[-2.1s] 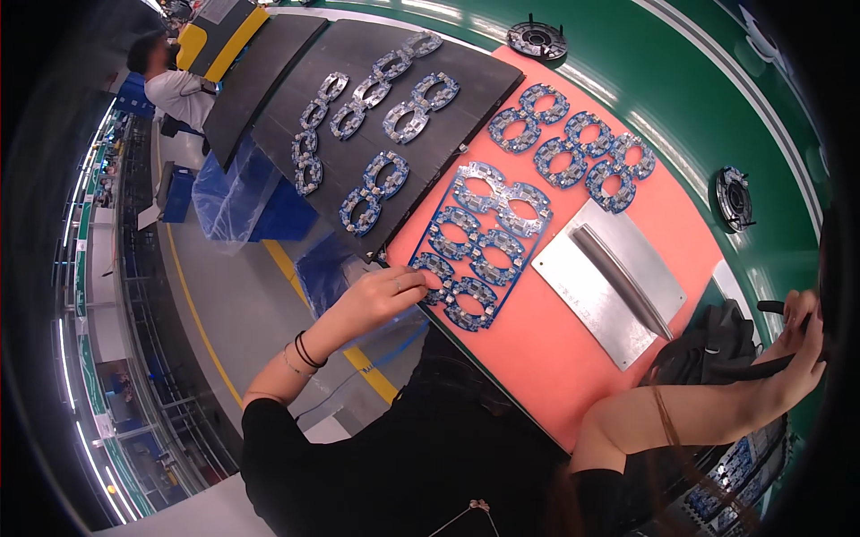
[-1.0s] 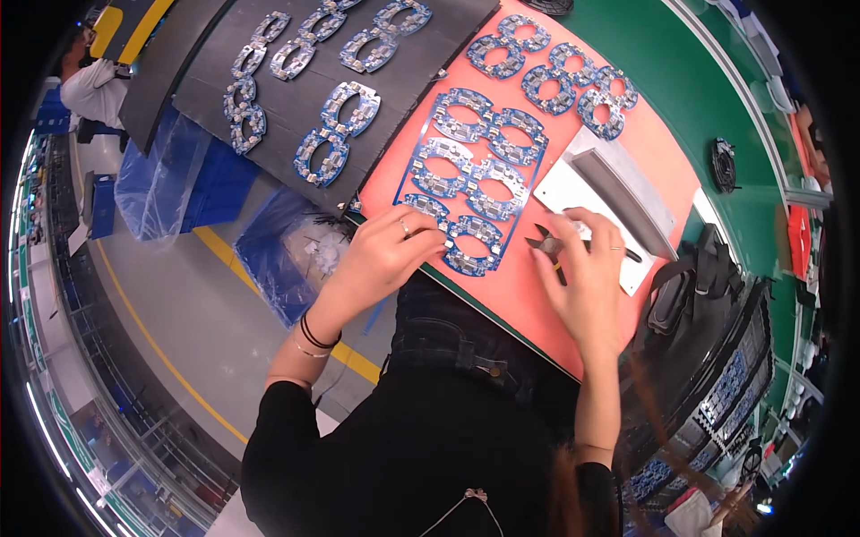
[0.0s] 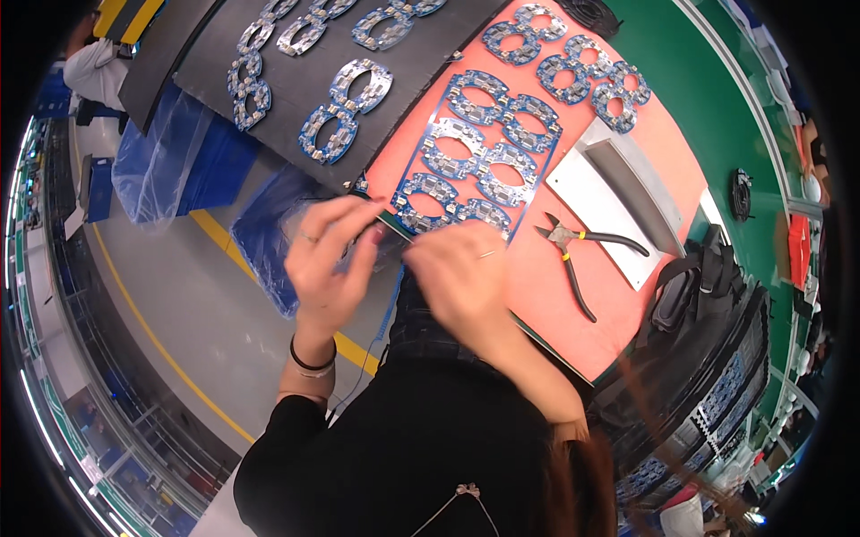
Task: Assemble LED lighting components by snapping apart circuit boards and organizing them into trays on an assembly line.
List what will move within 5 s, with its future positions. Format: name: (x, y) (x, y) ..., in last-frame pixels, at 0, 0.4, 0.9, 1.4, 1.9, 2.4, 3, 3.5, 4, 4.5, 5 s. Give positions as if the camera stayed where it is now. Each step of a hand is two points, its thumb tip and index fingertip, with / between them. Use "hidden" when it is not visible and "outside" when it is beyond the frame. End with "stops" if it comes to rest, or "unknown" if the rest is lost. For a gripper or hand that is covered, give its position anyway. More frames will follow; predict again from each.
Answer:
blue circuit board panel of six rings: (476, 158) (476, 158) (476, 158) (476, 158) (476, 158) (476, 158) (476, 158) (484, 160) (533, 151) (715, 182) (686, 184)
left hand: (366, 228)/(368, 202) (456, 225)/(460, 212) (460, 242)/(470, 231) (462, 242)/(474, 237) (479, 254)/(494, 239) (480, 252)/(496, 239) (282, 247)/(291, 240) (445, 215)/(445, 184) (430, 170)/(433, 139) (668, 105)/(661, 109) (634, 114)/(636, 120)
right hand: (425, 264)/(418, 248) (485, 237)/(486, 217) (514, 248)/(517, 237) (511, 260)/(511, 234) (512, 248)/(514, 230) (519, 232)/(524, 222) (400, 276)/(377, 250) (501, 258)/(521, 231) (589, 202)/(616, 152) (765, 256)/(777, 230) (740, 250)/(745, 238)

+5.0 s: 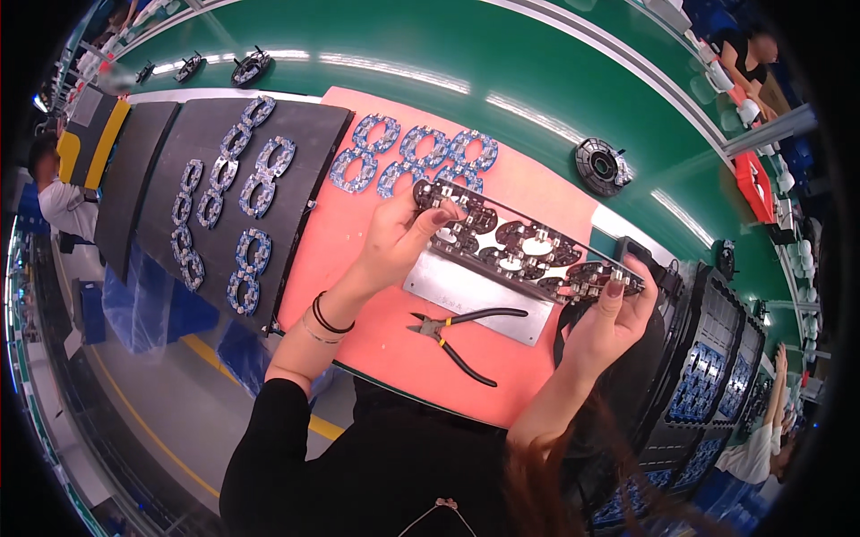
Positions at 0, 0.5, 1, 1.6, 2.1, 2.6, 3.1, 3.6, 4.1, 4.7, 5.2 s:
blue circuit board panel of six rings: (524, 244) (527, 248) (528, 234) (548, 217) (596, 205) (605, 212) (548, 319) (451, 166) (517, 275) (507, 248) (515, 237)
left hand: (440, 211)/(451, 210) (443, 211)/(454, 213) (443, 199)/(457, 200) (443, 201)/(435, 198) (430, 245)/(391, 256) (269, 395)/(272, 406) (493, 397)/(494, 318) (358, 219)/(363, 188) (414, 244)/(413, 207) (415, 213)/(424, 200) (417, 212)/(414, 175)
right hand: (612, 280)/(626, 258) (613, 280)/(626, 259) (614, 267)/(620, 252) (629, 243)/(620, 223) (660, 275)/(656, 247) (665, 278)/(654, 253) (635, 391)/(638, 325) (528, 366)/(567, 277) (603, 310)/(617, 296) (582, 301)/(598, 286) (586, 299)/(641, 268)

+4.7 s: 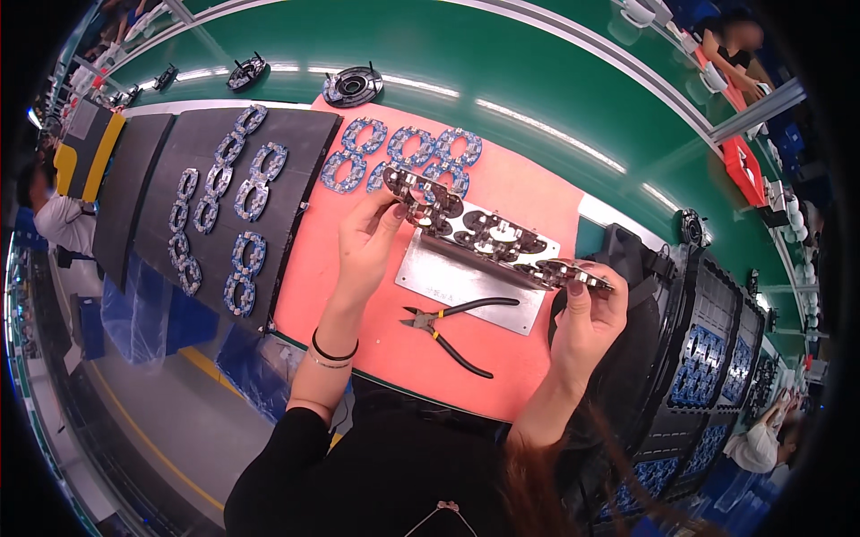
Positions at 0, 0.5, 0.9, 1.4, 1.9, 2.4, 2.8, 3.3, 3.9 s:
blue circuit board panel of six rings: (494, 238) (502, 225) (500, 211) (513, 213) (518, 211) (511, 214) (505, 210) (510, 209) (475, 206)
thin blue panel edge strip: hidden hidden hidden hidden hidden (483, 252) (287, 387) hidden hidden
left hand: (402, 206)/(411, 194) (404, 203)/(400, 169) (495, 158)/(476, 145) (525, 154)/(500, 148) (507, 195)/(499, 170) (434, 219)/(400, 240) (245, 373)/(248, 392) (293, 377)/(300, 389) (250, 133)/(231, 116)
right hand: (570, 282)/(586, 266) (573, 277)/(627, 244) (527, 189)/(543, 166) (547, 181)/(553, 178) (564, 205)/(571, 188) (563, 246)/(564, 233) (587, 245)/(581, 235) (571, 235)/(568, 221) (487, 227)/(483, 207)

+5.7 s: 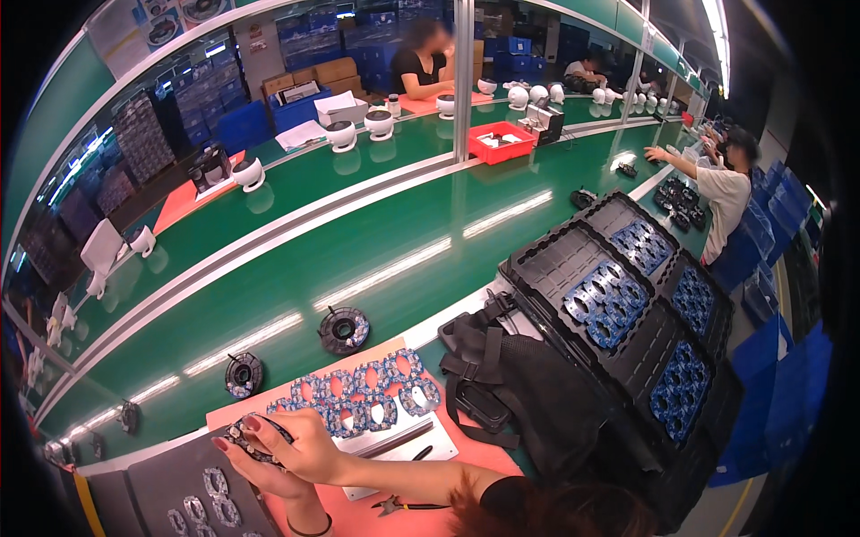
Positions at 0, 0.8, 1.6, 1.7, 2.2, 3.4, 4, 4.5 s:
figure-eight circuit board: (258, 440) (294, 423) (285, 419) (285, 420) (291, 419) (290, 428) (301, 450) (285, 415)
left hand: (213, 444)/(215, 427) (271, 418)/(310, 437) (267, 419)/(304, 442) (267, 420)/(304, 442) (271, 421)/(302, 447) (271, 434)/(308, 447) (288, 450)/(311, 454) (273, 426)/(285, 421)
right hand: (252, 424)/(251, 431) (270, 370)/(286, 413) (274, 374)/(291, 413) (273, 376)/(292, 413) (276, 381)/(292, 419) (274, 383)/(291, 425) (282, 421)/(292, 430) (247, 409)/(272, 413)

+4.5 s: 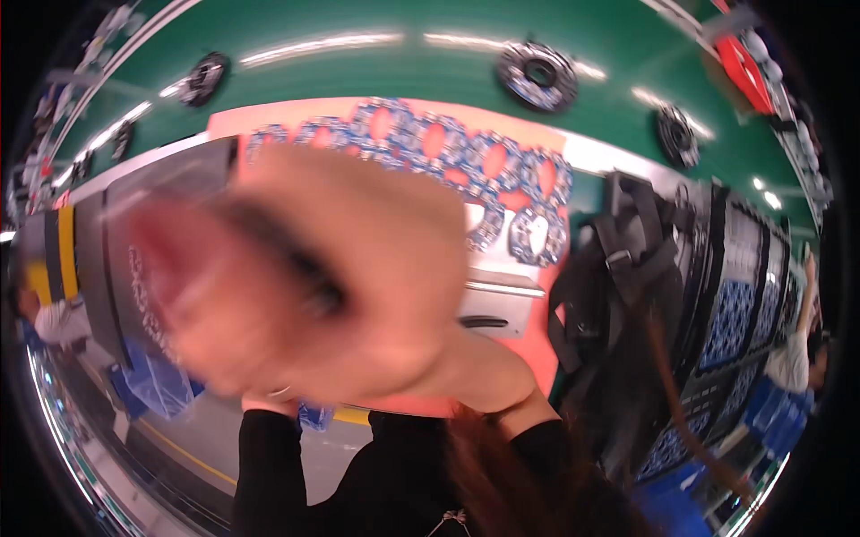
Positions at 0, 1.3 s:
figure-eight circuit board: (289, 255) (131, 215)
left hand: (261, 228)/(298, 203) (130, 217)/(131, 231)
right hand: (166, 241)/(246, 256) (129, 234)/(139, 208)

